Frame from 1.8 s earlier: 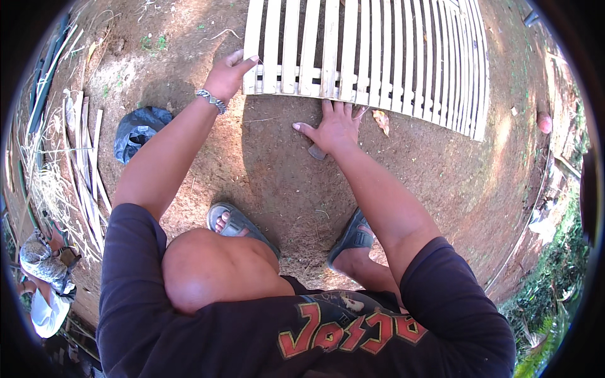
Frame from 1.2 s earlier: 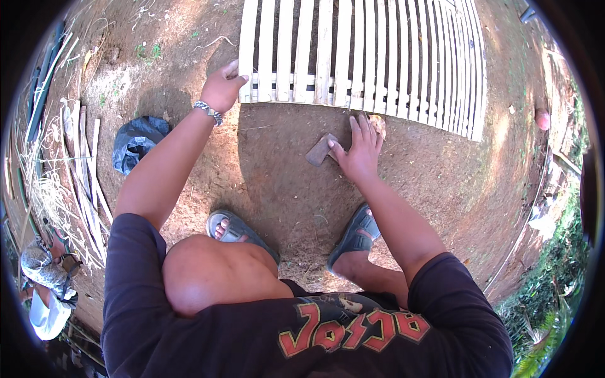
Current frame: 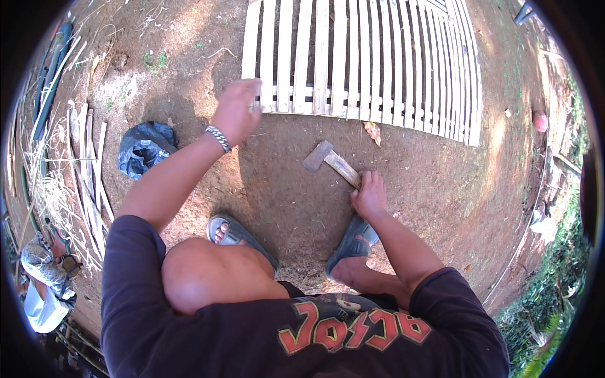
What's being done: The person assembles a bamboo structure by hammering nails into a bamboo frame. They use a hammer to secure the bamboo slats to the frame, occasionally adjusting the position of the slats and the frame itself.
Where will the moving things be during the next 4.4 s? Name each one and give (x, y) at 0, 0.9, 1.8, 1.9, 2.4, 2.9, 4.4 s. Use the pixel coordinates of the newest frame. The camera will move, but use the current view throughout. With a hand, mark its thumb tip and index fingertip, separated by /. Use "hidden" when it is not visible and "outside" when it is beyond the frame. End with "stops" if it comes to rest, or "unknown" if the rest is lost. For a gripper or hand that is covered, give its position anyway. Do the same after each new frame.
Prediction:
wooden-handled hatchet hammer: (337, 164) (351, 86) (350, 102) (346, 105) (343, 109) (360, 98) (345, 105)
left hand: (260, 107)/(260, 82) (297, 148)/(314, 103) (311, 153)/(315, 102) (311, 155)/(317, 105) (308, 157)/(316, 108) unknown
right hand: (356, 192)/(362, 174) (354, 127)/(362, 109) (350, 134)/(356, 122) (347, 137)/(353, 125) (344, 138)/(351, 127) (351, 129)/(357, 123) (343, 131)/(350, 130)

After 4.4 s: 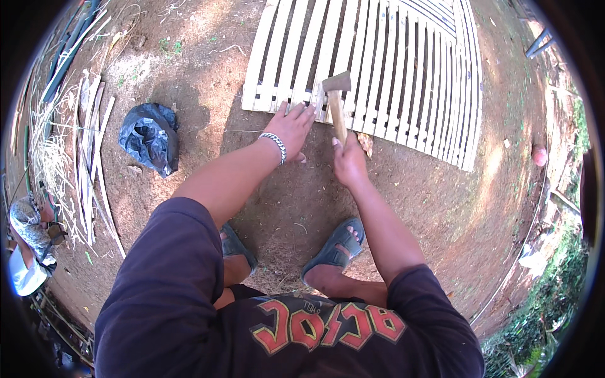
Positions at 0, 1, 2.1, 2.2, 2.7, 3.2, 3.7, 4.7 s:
wooden-handled hatchet hammer: (337, 108) (335, 109) (273, 86) (276, 86) (275, 85) (280, 90) (269, 78) (284, 82)
right hand: (336, 139)/(344, 139) (340, 141)/(348, 140) (291, 122)/(297, 109) (291, 121)/(298, 108) (302, 116)/(308, 102) (303, 118)/(309, 109) (296, 111)/(302, 99) (308, 118)/(316, 111)

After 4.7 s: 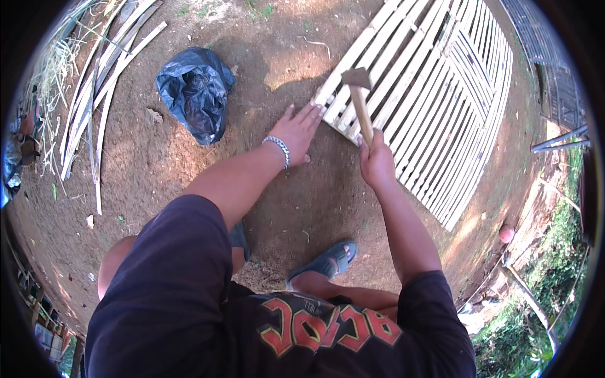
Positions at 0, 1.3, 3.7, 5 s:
slatted bamboo panel: (440, 87) (439, 117) (436, 81) (436, 81)
wooden-handled hatchet hammer: (360, 106) (370, 235) stops
long flat metal bar: hidden hidden (351, 195) (373, 312)
right hand: (360, 145)/(367, 141) (388, 207)/(407, 202) (359, 260)/(373, 251) (359, 377)/(364, 364)

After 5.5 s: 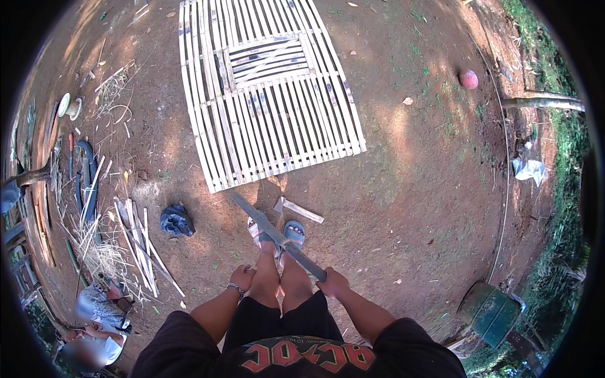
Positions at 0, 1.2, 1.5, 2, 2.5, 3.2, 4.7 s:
wooden-handled hatchet hammer: (298, 210) (298, 210) (294, 211) (300, 201) (341, 154) (347, 91) (347, 80)
long flat metal bar: (282, 240) (386, 192) (399, 193) (401, 187) (411, 152) (390, 90) (349, 79)
left hand: (253, 270)/(248, 267) (298, 218)/(285, 224) (301, 213)/(288, 223) (303, 213)/(299, 220) (347, 176)/(344, 177) (350, 109)/(341, 109) (344, 100)/(336, 95)
right hand: (317, 284)/(327, 275) (392, 241)/(399, 239) (399, 238)/(405, 239) (401, 232)/(406, 235) (432, 187)/(441, 182) (425, 112)/(429, 101) (357, 83)/(352, 72)

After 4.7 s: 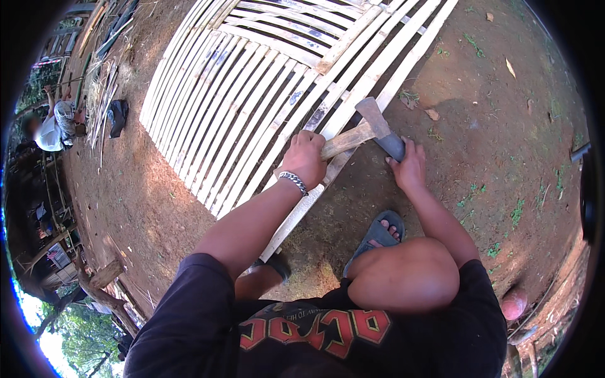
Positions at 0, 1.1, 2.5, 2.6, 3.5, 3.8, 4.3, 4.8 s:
wooden-handled hatchet hammer: (350, 138) (347, 139) (345, 140) (346, 140) (344, 140) (343, 142) (374, 173) (415, 143)
long flat metal bar: (388, 143) (377, 133) (372, 131) (374, 131) (377, 129) (378, 128) (371, 123) (371, 123)
left hand: (321, 161)/(319, 144) (319, 161)/(319, 146) (318, 162)/(318, 146) (319, 162)/(318, 146) (316, 161)/(317, 146) (317, 161)/(316, 146) (365, 209)/(359, 191) (352, 134)/(313, 100)
right hand: (391, 160)/(404, 139) (374, 144)/(382, 122) (365, 135)/(374, 117) (366, 134)/(374, 116) (370, 138)/(378, 119) (371, 138)/(380, 119) (352, 196)/(351, 178) (406, 169)/(415, 157)

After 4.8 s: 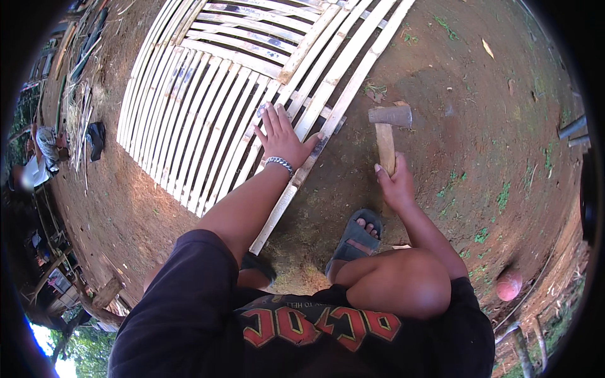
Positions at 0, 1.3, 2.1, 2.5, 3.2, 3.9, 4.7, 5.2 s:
wooden-handled hatchet hammer: (386, 140) (371, 125) (361, 122) (360, 119) (356, 122) (372, 115) (362, 123) (357, 102)
left hand: (320, 137)/(277, 107) (332, 138)/(289, 103) unknown
right hand: (377, 167)/(386, 154) (377, 150)/(381, 134) (371, 146)/(378, 133) (370, 144)/(378, 135) (365, 147)/(372, 137) (360, 149)/(371, 138) (355, 152)/(364, 149) (348, 141)/(358, 121)

